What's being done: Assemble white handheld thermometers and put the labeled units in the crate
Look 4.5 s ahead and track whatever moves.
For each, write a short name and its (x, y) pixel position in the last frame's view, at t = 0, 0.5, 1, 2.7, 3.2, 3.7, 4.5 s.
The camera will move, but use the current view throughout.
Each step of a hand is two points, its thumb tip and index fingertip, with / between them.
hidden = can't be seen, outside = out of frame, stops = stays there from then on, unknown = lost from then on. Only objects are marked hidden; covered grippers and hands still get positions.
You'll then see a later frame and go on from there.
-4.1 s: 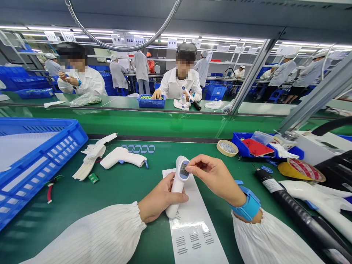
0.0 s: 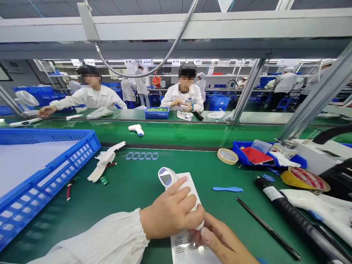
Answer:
white handheld thermometer: (177, 189) (177, 187) (178, 189) hidden hidden hidden (184, 199)
left hand: (198, 207)/(200, 211) (203, 214)/(200, 218) (205, 216)/(204, 214) unknown

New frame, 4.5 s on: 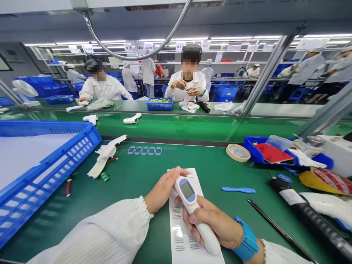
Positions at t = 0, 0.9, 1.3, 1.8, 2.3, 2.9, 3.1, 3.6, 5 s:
white handheld thermometer: (195, 210) (196, 215) (196, 215) (197, 215) (196, 208) (198, 205) (199, 205) (199, 204) (202, 198)
left hand: (179, 166)/(190, 176) (183, 169)/(191, 179) (183, 169)/(192, 180) (183, 169)/(192, 181) (179, 167)/(187, 169) (181, 168)/(186, 167) (182, 168)/(186, 168) (183, 169)/(187, 168) (191, 178)/(200, 179)
right hand: (191, 217)/(180, 202) (190, 225)/(183, 210) (191, 225)/(185, 210) (189, 224)/(181, 210) (189, 212)/(186, 205) (188, 202)/(189, 200) (188, 201)/(188, 199) (188, 200)/(189, 198) (192, 206)/(191, 192)

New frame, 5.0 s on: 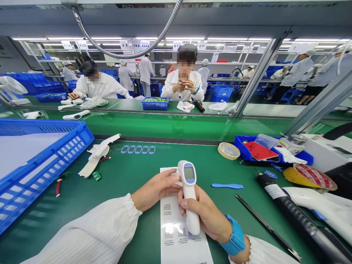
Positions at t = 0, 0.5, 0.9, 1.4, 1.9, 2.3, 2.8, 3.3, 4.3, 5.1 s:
white handheld thermometer: (190, 194) (168, 178) (161, 178) (162, 180) (162, 180) (162, 180) (163, 181) (163, 180) (166, 191) (166, 191)
left hand: (180, 175)/(188, 176) (177, 170)/(180, 178) (173, 173)/(171, 174) (174, 178)/(172, 176) (175, 177)/(172, 176) (174, 177)/(171, 175) (175, 177)/(171, 175) (174, 178)/(171, 176) (178, 190)/(174, 187) (178, 191)/(175, 188)
right hand: (179, 202)/(180, 189) (181, 197)/(180, 175) (181, 209)/(175, 202) (176, 204)/(172, 211) (175, 204)/(171, 211) (167, 213)/(164, 210) (172, 210)/(168, 216) (171, 214)/(167, 224) (179, 173)/(179, 176) (179, 174)/(179, 176)

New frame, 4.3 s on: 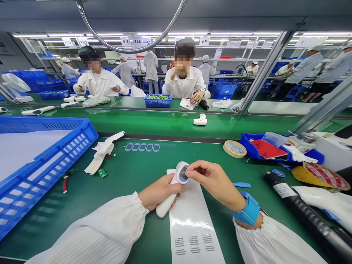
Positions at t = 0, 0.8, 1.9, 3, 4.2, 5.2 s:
white handheld thermometer: (173, 188) (173, 189) (173, 189) (176, 190) (193, 159) (188, 181)
left hand: (185, 188)/(181, 185) (186, 189)/(182, 186) (186, 189)/(182, 186) (188, 192)/(187, 186) (175, 172)/(176, 158) (196, 190)/(192, 181)
right hand: (187, 171)/(187, 174) (187, 172)/(187, 174) (187, 172)/(186, 175) (191, 165)/(182, 166) (211, 155)/(202, 146) outside/(305, 219)

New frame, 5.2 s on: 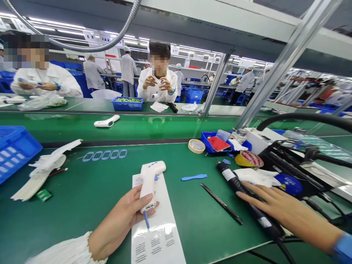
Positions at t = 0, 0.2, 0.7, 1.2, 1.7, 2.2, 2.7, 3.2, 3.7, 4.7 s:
white handheld thermometer: (150, 183) (154, 185) (160, 188) (158, 186) (157, 188) stops
black electric screwdriver: (249, 198) (250, 197) (270, 132) (215, 129) (235, 141) (204, 175) hidden hidden (175, 172) hidden
left hand: (154, 191)/(155, 182) (155, 199)/(151, 189) (166, 189)/(172, 186) (161, 191)/(169, 191) (161, 182)/(166, 179) (167, 188)/(171, 189) (170, 194)/(168, 194) (160, 198)/(163, 200) (159, 196)/(162, 198) (164, 183)/(167, 187)
right hand: (269, 197)/(238, 194) (259, 196)/(237, 199) (251, 123)/(254, 124) (212, 122)/(211, 123) (232, 138)/(236, 133) (222, 161)/(222, 152) (212, 172)/(213, 159) (196, 174)/(198, 160) (178, 178)/(181, 164) (238, 201)/(234, 176)

